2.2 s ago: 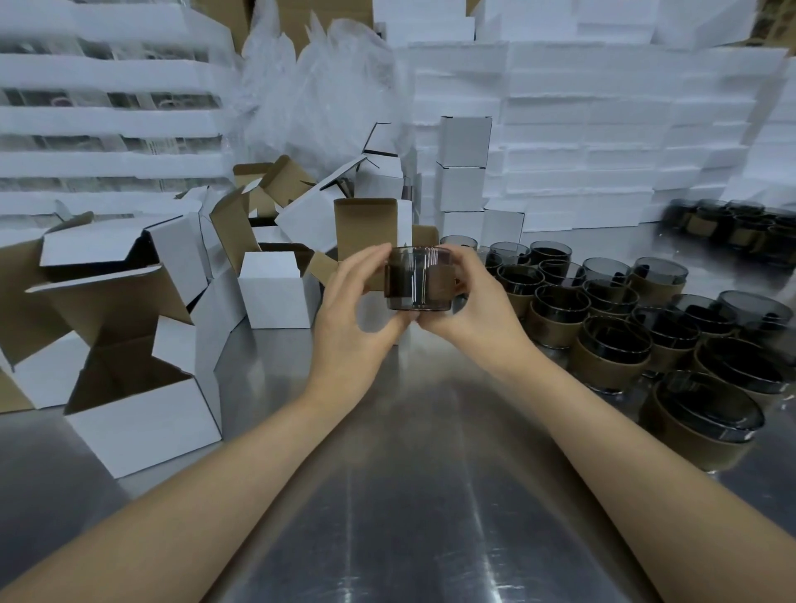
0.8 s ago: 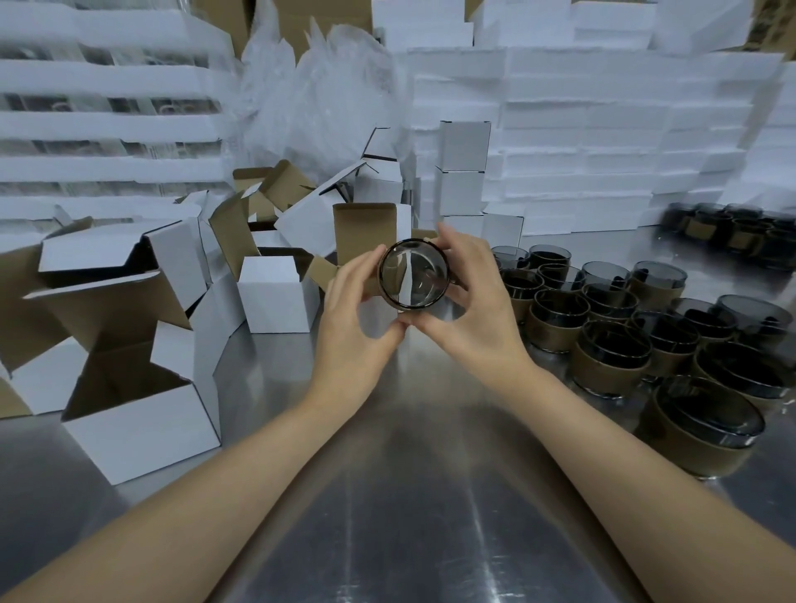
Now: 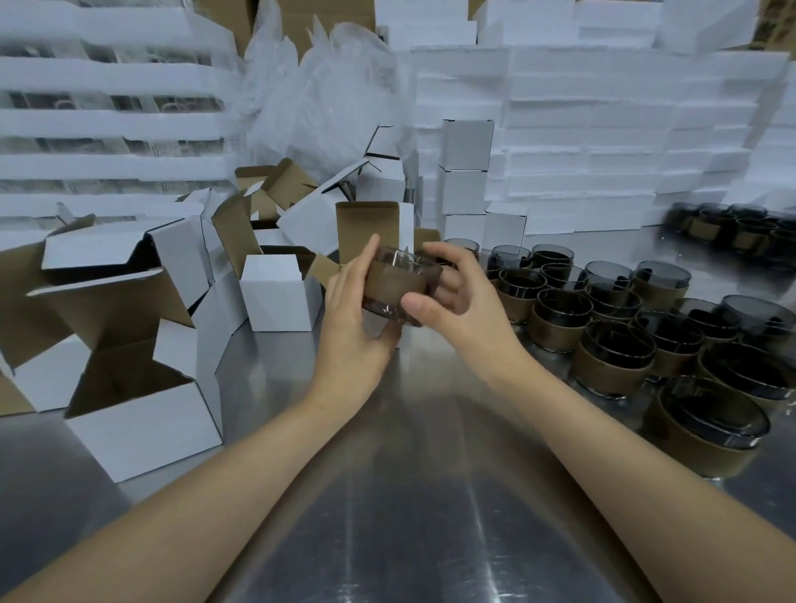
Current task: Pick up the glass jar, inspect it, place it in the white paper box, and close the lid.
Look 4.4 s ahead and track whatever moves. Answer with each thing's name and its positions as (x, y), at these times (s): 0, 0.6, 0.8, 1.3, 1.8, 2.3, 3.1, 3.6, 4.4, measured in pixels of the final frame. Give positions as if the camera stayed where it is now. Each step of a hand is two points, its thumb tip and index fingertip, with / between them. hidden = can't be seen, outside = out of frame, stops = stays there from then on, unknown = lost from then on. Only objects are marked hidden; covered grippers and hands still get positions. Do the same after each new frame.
smoked glass jar with brown sleeve: (402, 285) (415, 279) (405, 278) (423, 260) (421, 273) (401, 303) hidden hidden hidden
small white paper box: (374, 318) (374, 318) (374, 318) (379, 315) (414, 330) (405, 327) (415, 326) (407, 325) (422, 316)
left hand: (406, 313)/(379, 235) (431, 316)/(380, 238) (401, 321)/(387, 235) (403, 310)/(381, 313) (437, 337)/(409, 318) (430, 332)/(365, 247) (428, 328)/(398, 285) (389, 291)/(391, 286) (394, 287)/(373, 267)
right hand: (401, 299)/(422, 248) (444, 247)/(390, 281) (433, 249)/(407, 267) (440, 250)/(437, 229) (427, 282)/(436, 242) (428, 290)/(421, 262) (448, 275)/(421, 273) (421, 296)/(410, 281) (424, 353)/(406, 271)

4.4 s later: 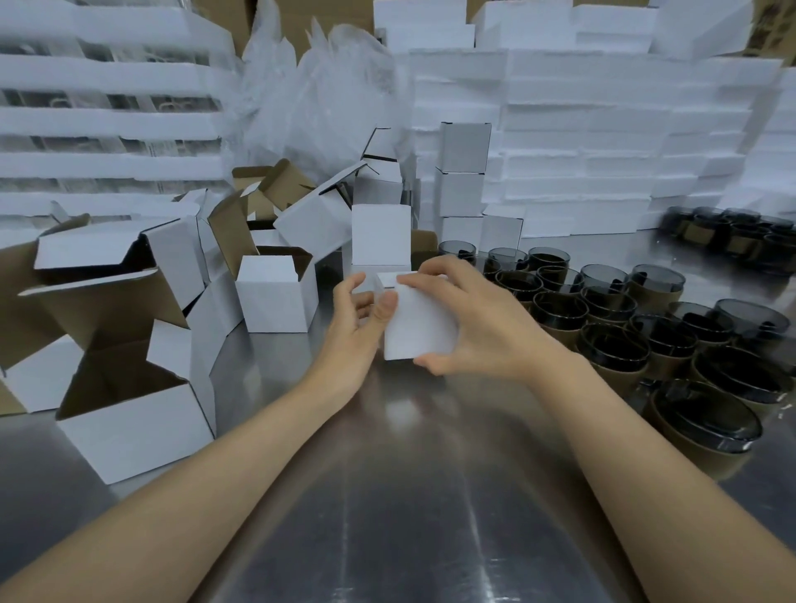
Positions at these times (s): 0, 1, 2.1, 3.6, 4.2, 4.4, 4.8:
small white paper box: (418, 318) (511, 192) stops
small white paper box: (379, 266) (379, 266) (381, 282) (390, 308) (381, 310) (381, 310) (384, 300)
left hand: (390, 289)/(369, 269) (405, 292)/(329, 247) (385, 304)/(351, 271) (358, 260)/(361, 253) (334, 267)/(378, 273) (336, 268)/(346, 265) (389, 276)/(322, 236)
right hand: (420, 355)/(402, 273) (517, 218)/(528, 177) (421, 309)/(434, 261) (441, 269)/(436, 277) (435, 286)/(416, 273) (437, 287)/(420, 278) (444, 308)/(455, 251)

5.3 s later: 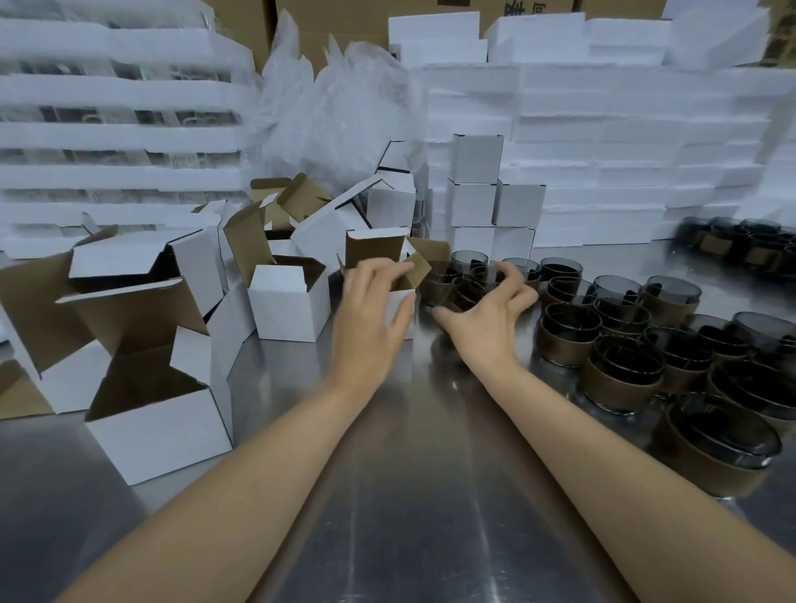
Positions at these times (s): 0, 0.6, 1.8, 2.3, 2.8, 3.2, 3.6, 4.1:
smoked glass jar with brown sleeve: (476, 305) (448, 289) (427, 290) (423, 285) (414, 291) (426, 286) (420, 279) (427, 285)
left hand: (412, 292)/(407, 263) (456, 318)/(427, 265) (432, 320)/(405, 256) (420, 312)/(403, 256) (418, 307)/(409, 273) (429, 314)/(403, 258) (431, 309)/(401, 246) (432, 314)/(410, 245)
right hand: (435, 306)/(494, 263) (464, 268)/(433, 270) (446, 278)/(412, 280) (416, 287)/(439, 279) (378, 311)/(437, 270) (440, 281)/(429, 283) (447, 271)/(414, 274) (445, 285)/(409, 286)

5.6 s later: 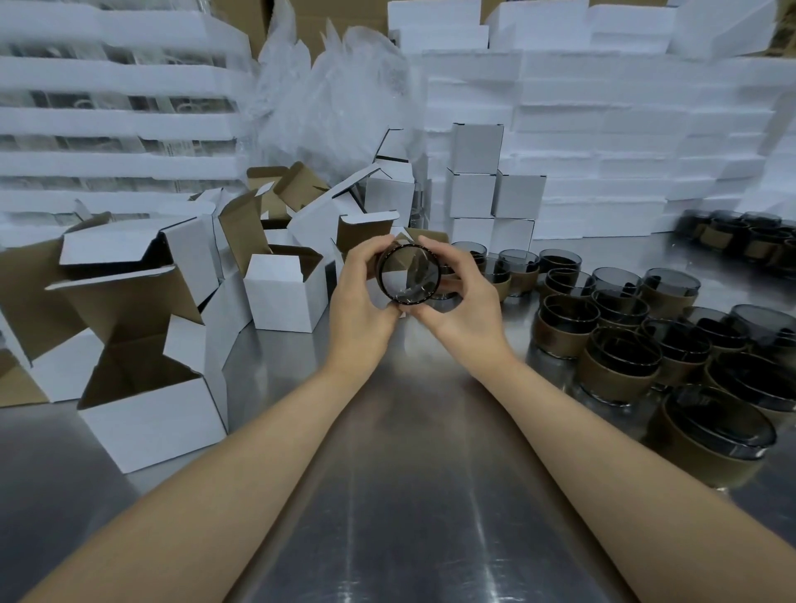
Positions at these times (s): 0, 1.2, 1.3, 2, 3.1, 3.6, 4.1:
small white paper box: (363, 279) (363, 279) (363, 279) (374, 286) (413, 319) stops
smoked glass jar with brown sleeve: (409, 274) (425, 270) (425, 270) (419, 265) (419, 276) (418, 289) (418, 289)
left hand: (407, 308)/(396, 238) (435, 296)/(404, 234) (437, 296)/(405, 234) (368, 279)/(358, 262) (389, 280)/(382, 252) (380, 268)/(381, 237) (389, 281)/(385, 245)
right hand: (406, 303)/(424, 241) (457, 251)/(407, 286) (456, 251)/(406, 285) (429, 260)/(436, 239) (422, 291)/(429, 271) (439, 274)/(473, 230) (444, 269)/(433, 251)

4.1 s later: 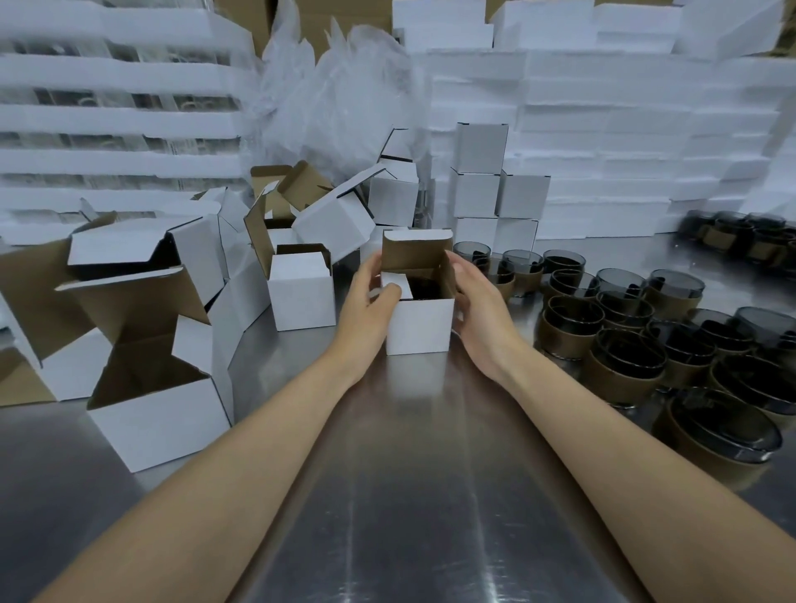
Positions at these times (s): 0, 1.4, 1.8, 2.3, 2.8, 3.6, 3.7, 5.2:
small white paper box: (418, 316) (418, 316) (417, 313) (430, 284) (548, 146) (524, 151) stops
small white paper box: (302, 292) (302, 292) (302, 292) (302, 292) (302, 292) (302, 292) (302, 292) (369, 306)
left hand: (394, 281)/(390, 245) (399, 263)/(410, 263) (396, 282)/(393, 258) (376, 254)/(402, 264) (383, 266)/(404, 280) (387, 269)/(412, 284) (388, 269)/(413, 284) (354, 274)/(357, 268)
right hand: (449, 269)/(437, 251) (427, 276)/(424, 270) (413, 293)/(406, 285) (441, 318)/(432, 242) (553, 188)/(570, 123) (547, 176)/(537, 114) (542, 175)/(537, 115) (399, 279)/(396, 257)

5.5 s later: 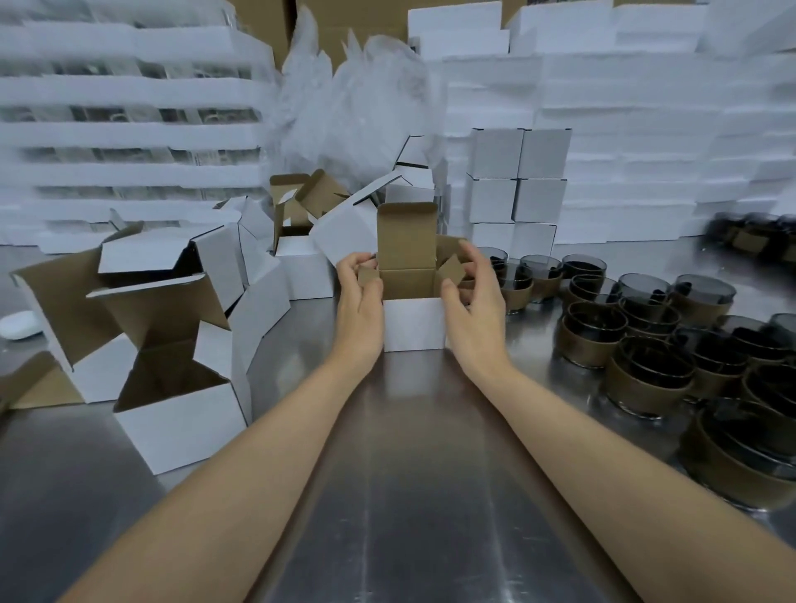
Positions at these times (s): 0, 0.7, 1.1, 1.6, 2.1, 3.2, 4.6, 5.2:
small white paper box: (413, 312) (404, 297) (389, 286) stops
smoked glass jar with brown sleeve: (511, 287) (509, 288) (484, 299) (432, 278) (428, 279) (429, 265) (430, 267) (434, 274)
left hand: (377, 273)/(380, 259) (404, 294)/(342, 253) (394, 311)/(379, 242) (427, 305)/(415, 246) (417, 308)/(410, 247) (431, 293)/(405, 245) (416, 296)/(406, 235) (441, 292)/(413, 239)
right hand: (449, 280)/(454, 245) (477, 313)/(493, 265) (459, 304)/(478, 292) (413, 298)/(441, 251) (410, 310)/(446, 242) (426, 293)/(447, 240) (436, 302)/(452, 246) (439, 277)/(451, 254)

